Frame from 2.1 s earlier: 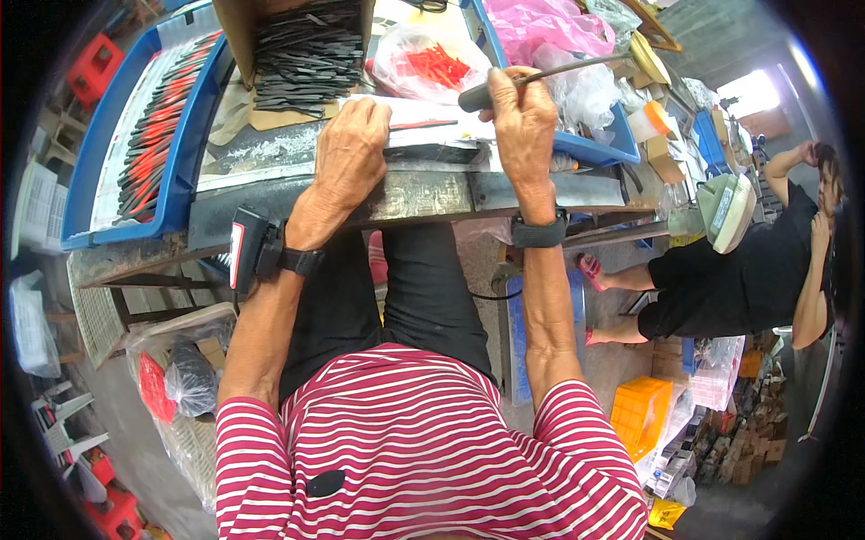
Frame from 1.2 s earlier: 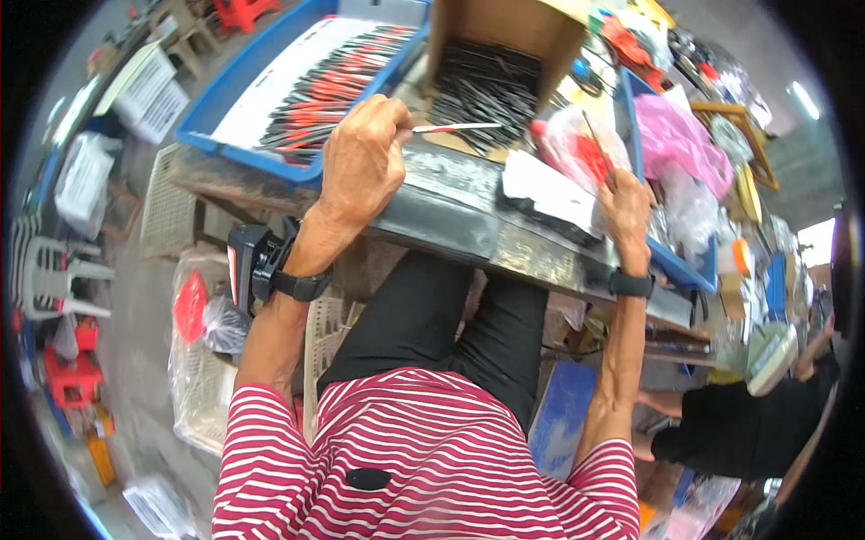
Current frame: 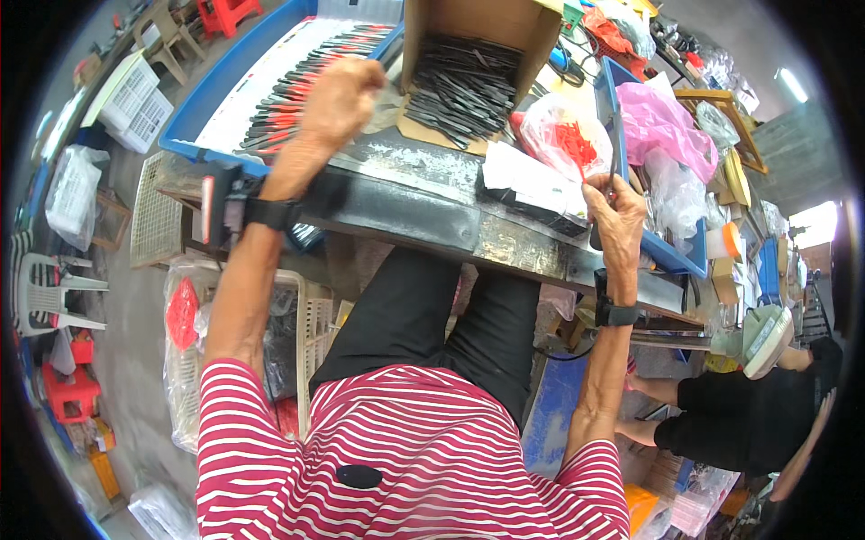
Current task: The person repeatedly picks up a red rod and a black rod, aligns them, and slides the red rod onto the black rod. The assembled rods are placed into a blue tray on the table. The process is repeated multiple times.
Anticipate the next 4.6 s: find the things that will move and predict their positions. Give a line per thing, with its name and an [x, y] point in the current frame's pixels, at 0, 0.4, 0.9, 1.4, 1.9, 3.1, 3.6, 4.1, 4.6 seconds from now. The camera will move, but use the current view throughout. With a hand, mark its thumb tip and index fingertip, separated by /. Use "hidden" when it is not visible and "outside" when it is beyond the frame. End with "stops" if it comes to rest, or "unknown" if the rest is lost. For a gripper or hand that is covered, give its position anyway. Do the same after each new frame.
thin metal tool with dark handle: [610, 182] [599, 173] [579, 177] [550, 226] [523, 251] [581, 170] [583, 140] [587, 150] [603, 165]
short red rod: [580, 166] [564, 174] [542, 177] [514, 210] [507, 236] [546, 188] [527, 181] [529, 183] [536, 185]
thin black rod: hidden hidden [460, 96] [496, 218] [505, 229] [541, 188] [523, 182] [526, 183] [531, 185]
left hand: [367, 89]/[377, 84] [434, 106]/[450, 99] [456, 94]/[459, 86] [485, 166]/[486, 163] [491, 182]/[499, 190] [514, 174]/[512, 172] stops
right hand: [586, 186]/[586, 186] [574, 201]/[575, 199] [552, 205]/[554, 198] [527, 243]/[528, 217] [524, 259]/[524, 237] [573, 193]/[577, 180] [551, 151]/[556, 142] [554, 163]/[564, 161] [572, 161]/[580, 165]

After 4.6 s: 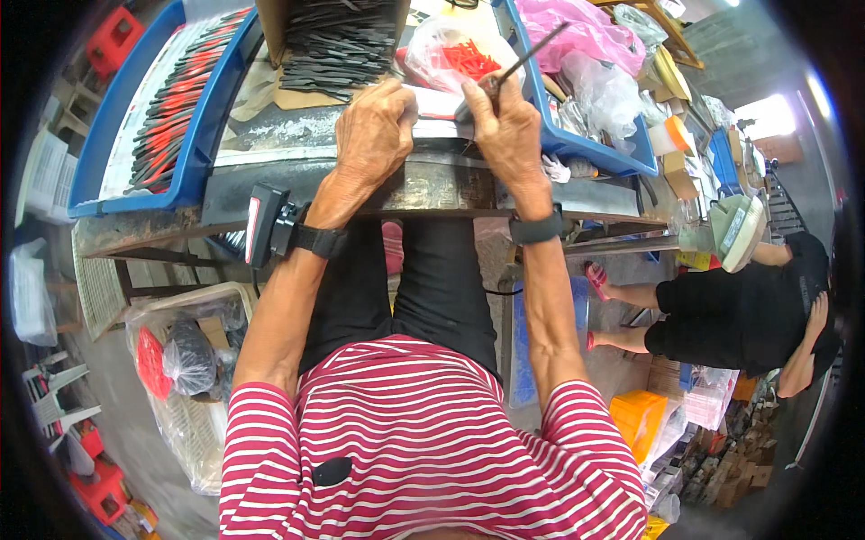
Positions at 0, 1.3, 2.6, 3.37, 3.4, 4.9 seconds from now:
thin metal tool with dark handle: [507, 76] [531, 80] [465, 47] [500, 30] [500, 29] [500, 17]
short red rod: [437, 116] [449, 118] [382, 106] [344, 106] [343, 107] [314, 116]
thin black rod: [431, 117] [443, 119] [385, 104] [353, 104] [352, 104] [323, 113]
left hand: [408, 114]/[407, 110] [403, 116]/[405, 113] [326, 112]/[328, 104] [300, 114]/[296, 111] [299, 115]/[295, 112] [273, 130]/[271, 126]
right hand: [469, 80]/[481, 82] [492, 91]/[504, 90] [481, 70]/[485, 60] [503, 57]/[505, 54] [503, 57]/[506, 53] [485, 50]/[484, 49]

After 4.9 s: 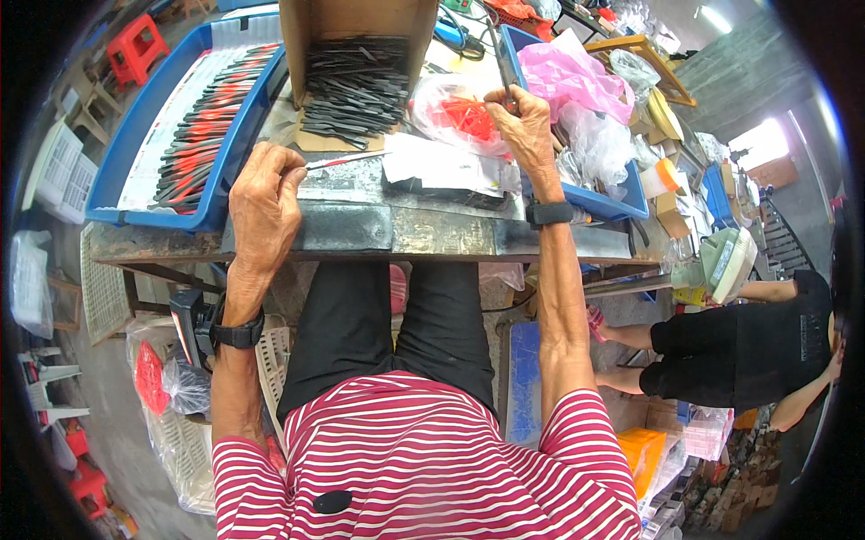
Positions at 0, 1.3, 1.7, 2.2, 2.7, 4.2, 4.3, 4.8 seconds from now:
thin metal tool with dark handle: [503, 73] [488, 122] [498, 118] [510, 123] [552, 174] [453, 267] [453, 269] [455, 262]
short red rod: [335, 162] [317, 162] [297, 157] [185, 143] [197, 128] hidden hidden hidden
thin black rod: [343, 159] [328, 159] [307, 153] [191, 141] [204, 127] hidden hidden hidden
short red rod: hidden [488, 167] [501, 169] [517, 173] [534, 177] [454, 273] [455, 276] [455, 268]
left hand: [297, 171]/[296, 166] [277, 171]/[276, 167] [256, 166]/[254, 162] [158, 155]/[158, 152] [173, 138]/[177, 133] [349, 107]/[360, 102] [352, 106]/[359, 103] [360, 96]/[368, 85]
right hand: [489, 105]/[488, 104] [496, 151]/[499, 143] [490, 148]/[497, 142] [494, 149]/[500, 146] [524, 188]/[526, 181] [461, 286]/[461, 274] [461, 288]/[461, 276] [457, 283]/[462, 267]

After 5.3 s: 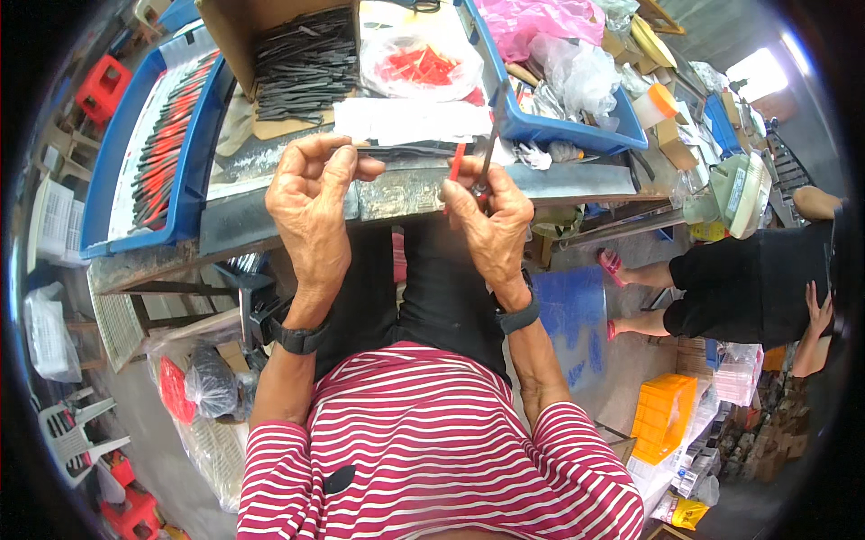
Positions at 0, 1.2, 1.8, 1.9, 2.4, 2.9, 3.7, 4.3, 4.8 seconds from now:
thin metal tool with dark handle: [488, 155] [447, 148] [432, 194] [433, 196] [424, 202] [417, 189] [420, 92] [428, 44] [413, 63]
short red rod: [456, 166] [425, 177] [407, 209] [408, 209] [404, 210] [401, 199] [410, 116] [392, 122] hidden
thin black rod: [385, 148] [415, 247] [398, 205] [399, 206] [398, 204] [394, 194] [403, 116] [387, 125] hidden
left hand: [347, 148]/[347, 139] [416, 224]/[421, 218] [393, 207]/[398, 201] [394, 207]/[399, 201] [393, 204]/[397, 198] [386, 187]/[387, 183] [373, 117]/[371, 110] [375, 125]/[372, 121] [375, 122]/[372, 120]
right hand: [446, 184]/[453, 165] [425, 198]/[425, 174] [414, 235]/[410, 203] [416, 236]/[412, 208] [411, 238]/[404, 204] [420, 239]/[406, 195] [442, 115]/[433, 89] [393, 78]/[394, 70] [377, 88]/[396, 79]

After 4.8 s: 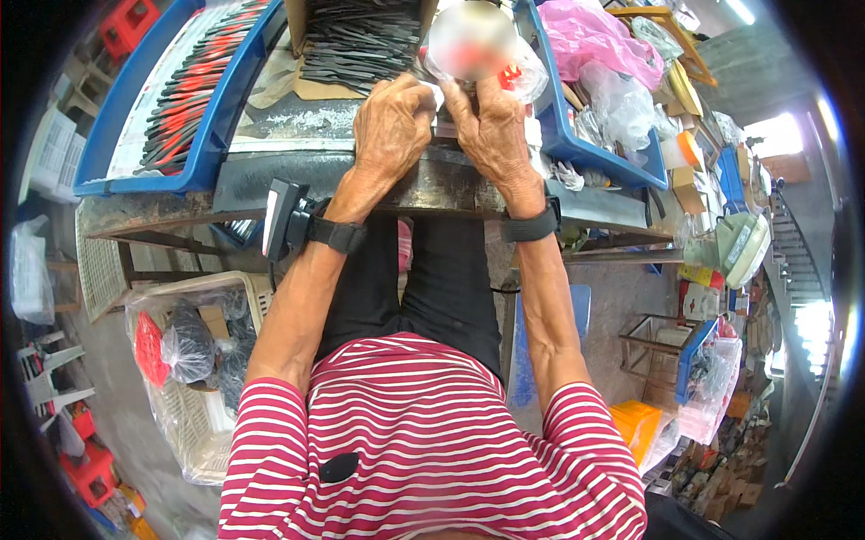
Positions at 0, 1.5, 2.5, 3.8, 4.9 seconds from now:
thin metal tool with dark handle: [492, 62] [585, 89] [523, 58] [553, 109] [526, 130]
short red rod: hidden [472, 117] [411, 98] hidden hidden
thin black rod: hidden [464, 117] [398, 99] hidden hidden
short red rod: hidden hidden hidden [525, 99] [469, 135]
left hand: [428, 108]/[425, 105] [418, 112]/[425, 108] [334, 110]/[337, 101] [206, 99]/[210, 86] [351, 79]/[352, 73]
right hand: [450, 76]/[469, 72] [546, 87]/[546, 91] [505, 72]/[510, 69] [537, 122]/[540, 119] [487, 164]/[486, 158]

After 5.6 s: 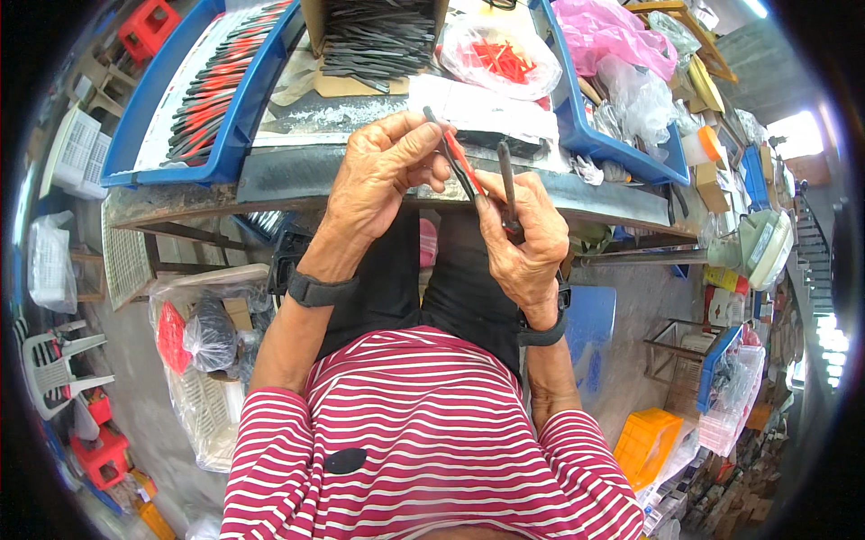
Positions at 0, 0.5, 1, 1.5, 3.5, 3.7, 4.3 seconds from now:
thin metal tool with dark handle: [510, 192] [482, 185] [495, 171] [480, 182] [575, 48] [510, 46] [539, 74]
short red rod: [462, 161] [457, 161] [465, 157] [465, 154] [488, 113] [486, 112] [474, 111]
thin black rod: [451, 155] [450, 158] [456, 148] [458, 148] [482, 113] [458, 111] [467, 112]
left hand: [433, 128]/[447, 131] [430, 128]/[447, 140] [435, 124]/[453, 130] [444, 123]/[458, 137] [445, 109]/[443, 104] stops
right hand: [483, 197]/[480, 170] [480, 202]/[477, 181] [481, 195]/[478, 168] [485, 197]/[479, 173] [490, 55]/[509, 52] [468, 69]/[493, 74] [506, 78]/[521, 80]

